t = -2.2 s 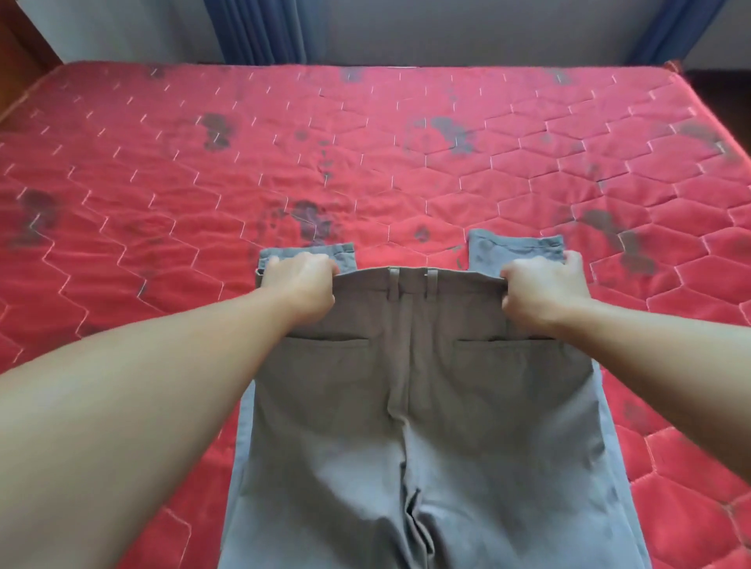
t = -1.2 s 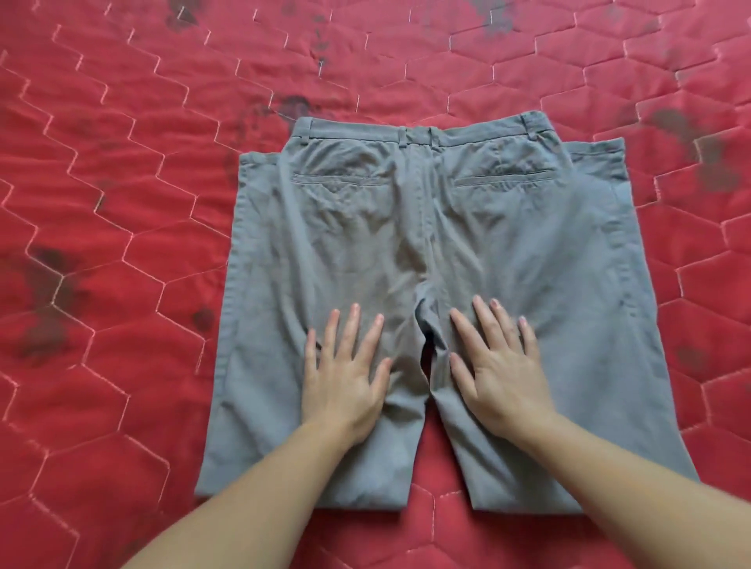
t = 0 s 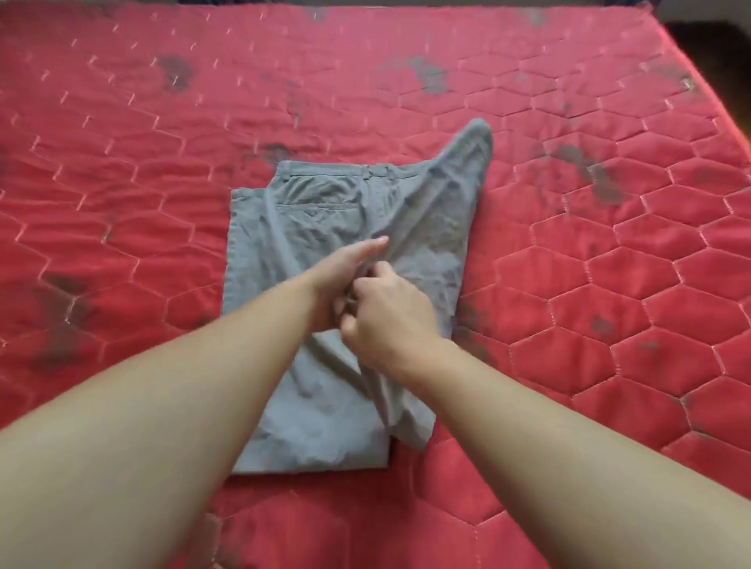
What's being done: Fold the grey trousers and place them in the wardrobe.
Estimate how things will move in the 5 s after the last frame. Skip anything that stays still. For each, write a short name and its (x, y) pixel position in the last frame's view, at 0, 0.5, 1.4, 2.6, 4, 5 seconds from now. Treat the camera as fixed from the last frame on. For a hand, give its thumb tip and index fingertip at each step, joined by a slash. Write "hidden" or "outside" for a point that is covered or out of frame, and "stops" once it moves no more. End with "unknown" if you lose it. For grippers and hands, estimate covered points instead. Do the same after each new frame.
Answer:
grey trousers: (346, 311) (281, 320) (285, 294) (290, 311) (307, 307) (295, 333)
left hand: (391, 244)/(385, 288) (221, 349)/(232, 355) (219, 229)/(222, 229) (235, 401)/(226, 413) (232, 238)/(234, 237) (250, 442)/(232, 470)
right hand: (340, 306)/(348, 297) (244, 387)/(257, 375) (282, 197)/(283, 209) (324, 369)/(354, 372) (332, 232)/(362, 219) (353, 443)/(361, 441)

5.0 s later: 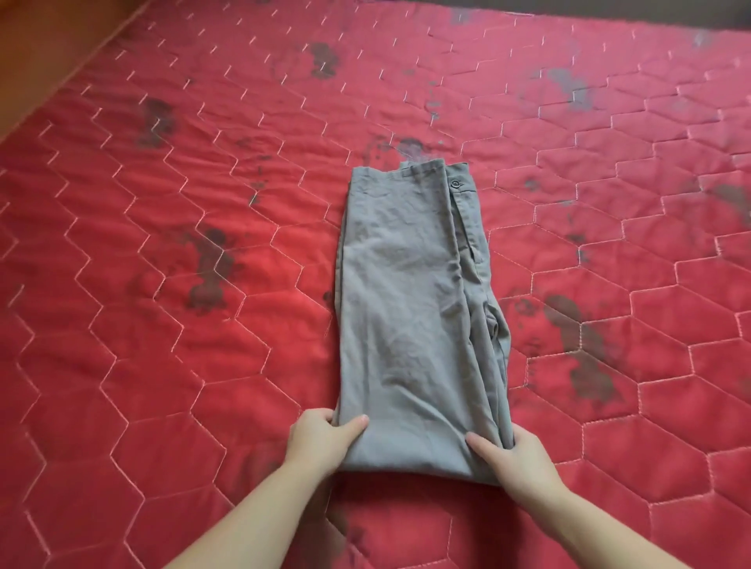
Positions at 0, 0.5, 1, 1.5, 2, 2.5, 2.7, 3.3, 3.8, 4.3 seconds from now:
grey trousers: (419, 323) (423, 447) (406, 328) (409, 326) (415, 327) (410, 314) (408, 317) (406, 310) (401, 336) (403, 336)
left hand: (364, 414)/(346, 436) (340, 568)/outside (341, 302)/(337, 301) (330, 272)/(327, 278) (342, 254)/(340, 269) (399, 354)/(398, 328) (400, 372)/(399, 320) (352, 377)/(380, 343) (331, 315)/(326, 308) (396, 343)/(394, 309)
right hand: (464, 440)/(471, 440) outside (484, 306)/(482, 316) (444, 250)/(450, 261) (464, 248)/(467, 262) (413, 347)/(412, 325) (415, 355)/(419, 327) (461, 383)/(428, 347) (476, 314)/(471, 317) (458, 292)/(458, 275)

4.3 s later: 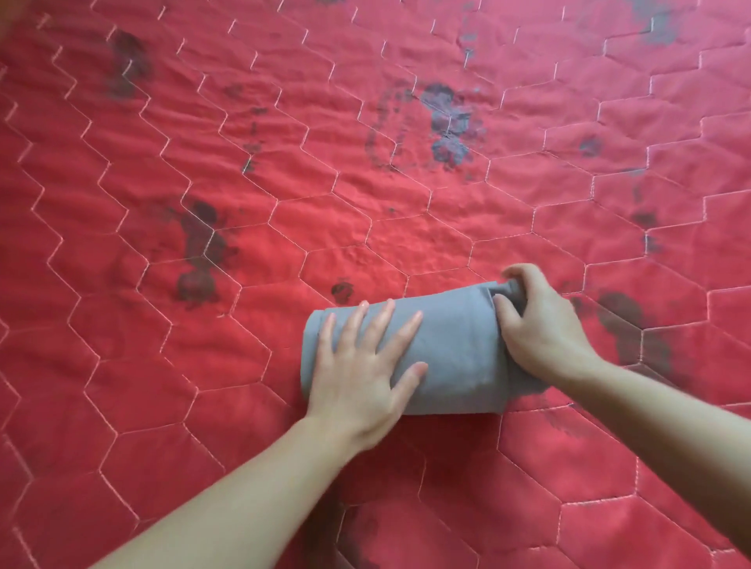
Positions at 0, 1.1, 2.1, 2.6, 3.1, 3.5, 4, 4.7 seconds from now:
grey trousers: (428, 350) (422, 441) hidden hidden hidden hidden hidden hidden
left hand: (421, 365)/(417, 316) (372, 399)/(357, 419) unknown
right hand: (497, 296)/(498, 274) (472, 392)/(490, 403) unknown

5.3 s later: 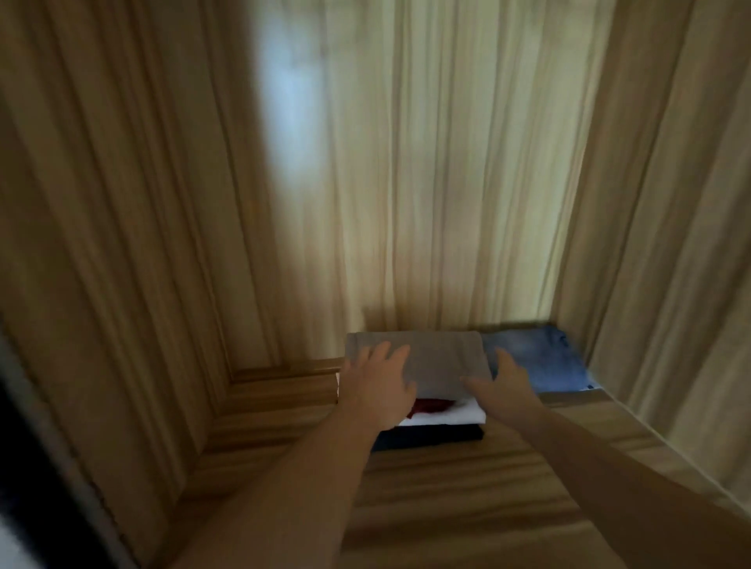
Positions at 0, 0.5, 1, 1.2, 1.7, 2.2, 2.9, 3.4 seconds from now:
sliding wardrobe door with white latch: hidden hidden hidden hidden outside outside (323, 344) (533, 306)
left hand: (411, 375)/(404, 339) (305, 557)/(348, 435) unknown
right hand: (461, 378)/(486, 354) (380, 492)/(430, 405) outside unknown

